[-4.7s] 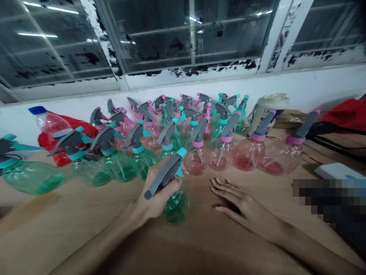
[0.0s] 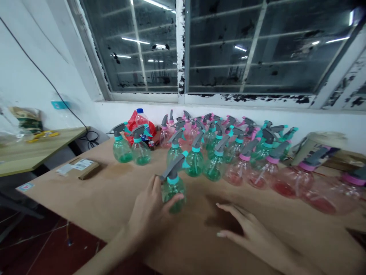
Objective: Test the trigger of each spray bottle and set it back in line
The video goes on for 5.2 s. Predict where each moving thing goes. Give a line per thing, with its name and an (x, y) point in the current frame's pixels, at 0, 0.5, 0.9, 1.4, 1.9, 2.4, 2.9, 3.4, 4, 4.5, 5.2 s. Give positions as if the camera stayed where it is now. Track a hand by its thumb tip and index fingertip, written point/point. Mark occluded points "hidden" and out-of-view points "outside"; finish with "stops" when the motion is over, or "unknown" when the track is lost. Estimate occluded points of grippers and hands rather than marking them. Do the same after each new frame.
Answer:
green spray bottle with grey trigger: hidden (251, 206) (257, 207) (246, 195) (248, 195) (247, 193) (248, 194) (248, 194) (247, 193) stops
right hand: (224, 232)/(219, 208) (239, 233)/(240, 193) (243, 239)/(239, 193) (253, 224)/(247, 195) (255, 221)/(248, 195) stops

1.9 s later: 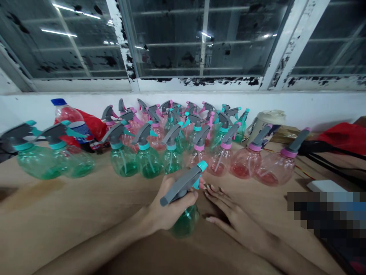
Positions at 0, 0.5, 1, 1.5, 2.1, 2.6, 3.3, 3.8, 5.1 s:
left hand: (194, 191)/(196, 192) (192, 188)/(194, 186) (195, 189)/(196, 188) (195, 191)/(197, 188) (193, 190)/(192, 191) (194, 190)/(192, 191) (191, 189)/(190, 190) (193, 187)/(193, 185) (194, 187)/(190, 187)

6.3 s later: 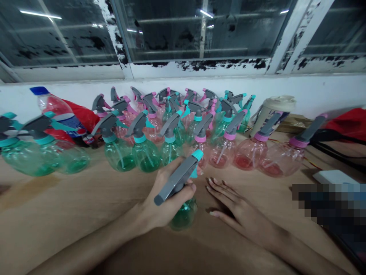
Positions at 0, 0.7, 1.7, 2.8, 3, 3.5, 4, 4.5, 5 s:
green spray bottle with grey trigger: (181, 201) (182, 200) (181, 204) (81, 167) (89, 156) (89, 151) stops
green spray bottle with grey trigger: (117, 149) (117, 149) (117, 149) (117, 149) (117, 149) (117, 149) (118, 154) (124, 194) (193, 195)
left hand: (192, 184)/(192, 182) (197, 183)/(195, 172) (190, 222)/(180, 181) (77, 173)/(72, 162) (85, 161)/(83, 151) (83, 164)/(83, 152) (118, 152)/(111, 142) (125, 197)/(112, 181) (204, 208)/(190, 178)
right hand: (214, 214)/(207, 187) (214, 214)/(208, 186) (213, 215)/(206, 188) (170, 219)/(169, 206) (173, 228)/(170, 216) (190, 253)/(184, 237) (219, 264)/(211, 245) (188, 233)/(184, 206) (193, 238)/(195, 184)

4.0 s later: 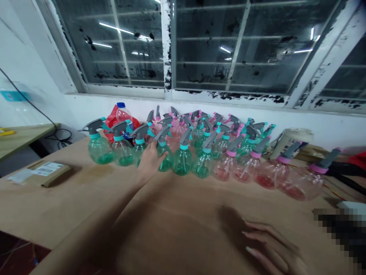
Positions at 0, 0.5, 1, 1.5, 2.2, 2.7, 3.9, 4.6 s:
green spray bottle with grey trigger: (164, 154) (174, 183) (228, 192) (230, 195) (224, 191) (224, 191) stops
left hand: (166, 152)/(162, 143) (180, 183)/(170, 171) (243, 201)/(230, 178) (255, 183)/(255, 170) (238, 180)/(245, 168) (237, 178)/(241, 175) (234, 179)/(237, 176) (233, 180)/(236, 180)
right hand: (255, 250)/(244, 237) (229, 218)/(222, 200) (234, 223)/(231, 184) (229, 227)/(227, 177) (239, 213)/(231, 191) stops

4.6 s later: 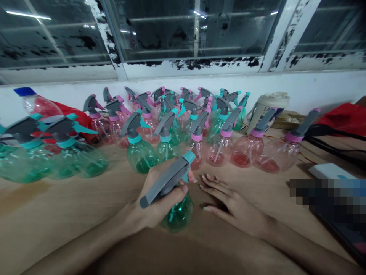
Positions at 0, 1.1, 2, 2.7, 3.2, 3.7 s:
left hand: (185, 184)/(190, 184) (191, 179)/(199, 165) unknown

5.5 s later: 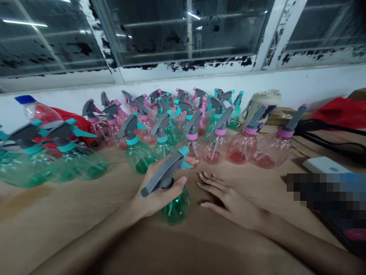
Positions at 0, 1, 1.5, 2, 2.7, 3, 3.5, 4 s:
green spray bottle with grey trigger: hidden (120, 201) (110, 164) (111, 159) (111, 155) stops
green spray bottle with grey trigger: (138, 152) (138, 152) (143, 156) (145, 155) (138, 206) (159, 220) (173, 201) (173, 203)
right hand: (206, 207)/(197, 184) (197, 204)/(192, 189) (129, 171)/(141, 145) (124, 164)/(143, 146) (111, 234)/(139, 196) (134, 273)/(160, 206) (204, 211)/(198, 180) (202, 209)/(196, 184)

